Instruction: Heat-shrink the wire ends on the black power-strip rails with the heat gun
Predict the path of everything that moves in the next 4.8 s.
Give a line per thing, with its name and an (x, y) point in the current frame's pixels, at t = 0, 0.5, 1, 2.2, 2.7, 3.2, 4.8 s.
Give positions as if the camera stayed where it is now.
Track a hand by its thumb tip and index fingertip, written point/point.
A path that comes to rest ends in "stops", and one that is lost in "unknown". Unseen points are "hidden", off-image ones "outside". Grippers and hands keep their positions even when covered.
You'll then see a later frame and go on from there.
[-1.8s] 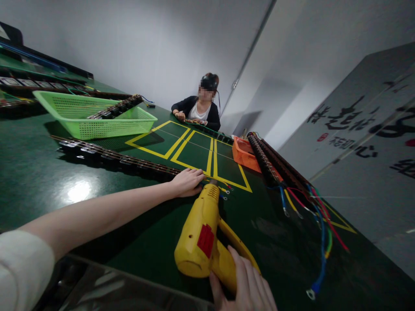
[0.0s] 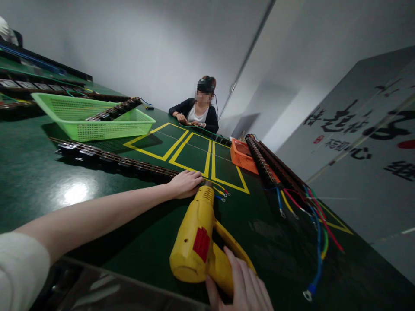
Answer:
yellow heat gun: (198, 238) (210, 238) hidden hidden (189, 236) (186, 235) hidden
left hand: (202, 187)/(204, 182) (201, 188)/(202, 182) (200, 188)/(203, 182) (198, 177)/(195, 178) (200, 179)/(198, 179) (197, 182)/(195, 181) (199, 178)/(196, 179)
right hand: (209, 271)/(228, 248) (220, 273)/(239, 251) unknown

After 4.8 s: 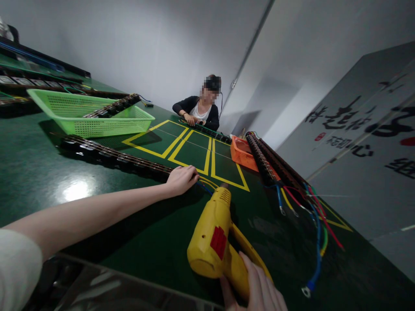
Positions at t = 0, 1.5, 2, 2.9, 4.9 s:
yellow heat gun: hidden (219, 235) (197, 232) (206, 231) (133, 236)
black power-strip rail with yellow and blue leads: (128, 161) (129, 160) (129, 161) (131, 160) (257, 150)
black power-strip rail with long green wire: (207, 130) (207, 130) (207, 130) (207, 130) (100, 109)
left hand: (199, 176)/(195, 177) (199, 175)/(196, 177) (200, 170)/(199, 174) (200, 167)/(197, 178) (75, 93)/(80, 90)

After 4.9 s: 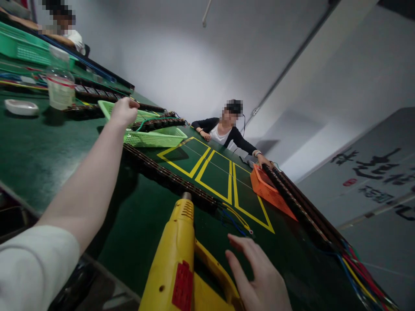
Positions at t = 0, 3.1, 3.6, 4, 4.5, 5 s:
yellow heat gun: (176, 270) (176, 270) (176, 270) (174, 274) (216, 295) (246, 285)
black power-strip rail with long green wire: (149, 124) (191, 153) (169, 168) (165, 168) (160, 169) (159, 169)
left hand: (135, 110)/(139, 108) (176, 148)/(173, 130) (132, 161)/(134, 148) unknown
right hand: (229, 251)/(227, 239) (352, 232)/(352, 225) (279, 248)/(273, 241) (195, 224)/(191, 211) (223, 241)/(214, 219) (246, 238)/(235, 221)

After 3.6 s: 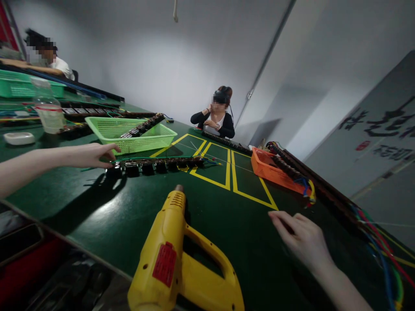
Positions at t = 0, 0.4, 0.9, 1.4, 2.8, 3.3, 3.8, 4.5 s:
yellow heat gun: (163, 257) (166, 256) (207, 269) (241, 259) (242, 273) (208, 255) (201, 244) (230, 259)
black power-strip rail with long green wire: (156, 165) (151, 166) (146, 167) (142, 167) (144, 169) (145, 168) (139, 167) (139, 168)
right hand: (272, 219)/(268, 215) (181, 209)/(183, 201) (210, 220)/(206, 205) (238, 216)/(230, 203) (241, 223)/(233, 207) (213, 209)/(212, 197) (207, 204)/(205, 191) (233, 214)/(229, 202)

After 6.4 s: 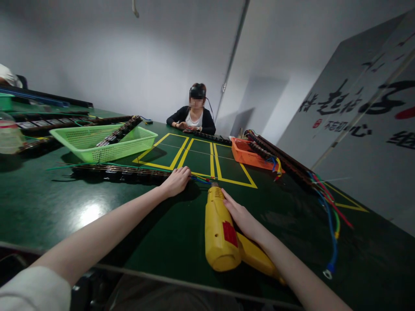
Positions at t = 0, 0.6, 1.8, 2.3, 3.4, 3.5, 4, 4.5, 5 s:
yellow heat gun: (222, 230) (202, 224) (218, 226) (202, 223) (209, 226) (213, 227) (208, 228) (187, 218) (197, 219)
right hand: (223, 197)/(221, 189) (205, 194)/(203, 186) (222, 195)/(220, 188) (205, 193)/(204, 186) (213, 196)/(212, 188) (216, 196)/(214, 188) (202, 195)/(209, 184) (187, 187)/(192, 179) (197, 190)/(200, 186)

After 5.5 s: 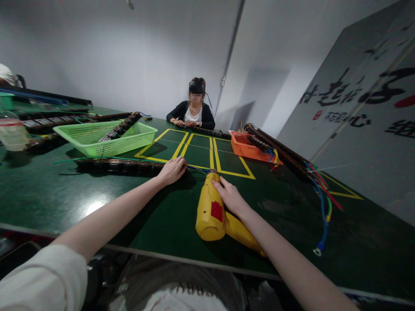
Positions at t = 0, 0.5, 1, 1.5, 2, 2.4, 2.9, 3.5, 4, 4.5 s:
yellow heat gun: (211, 208) (191, 207) (187, 206) (211, 211) (204, 210) (185, 206) (196, 209) (211, 212) (188, 210) (199, 212)
right hand: (212, 181)/(213, 178) (190, 178)/(193, 177) (188, 179)/(190, 177) (212, 182)/(213, 180) (204, 181)/(206, 178) (187, 178)/(189, 176) (196, 180)/(198, 179) (211, 183)/(212, 181) (188, 180)/(191, 176) (199, 182)/(200, 176)

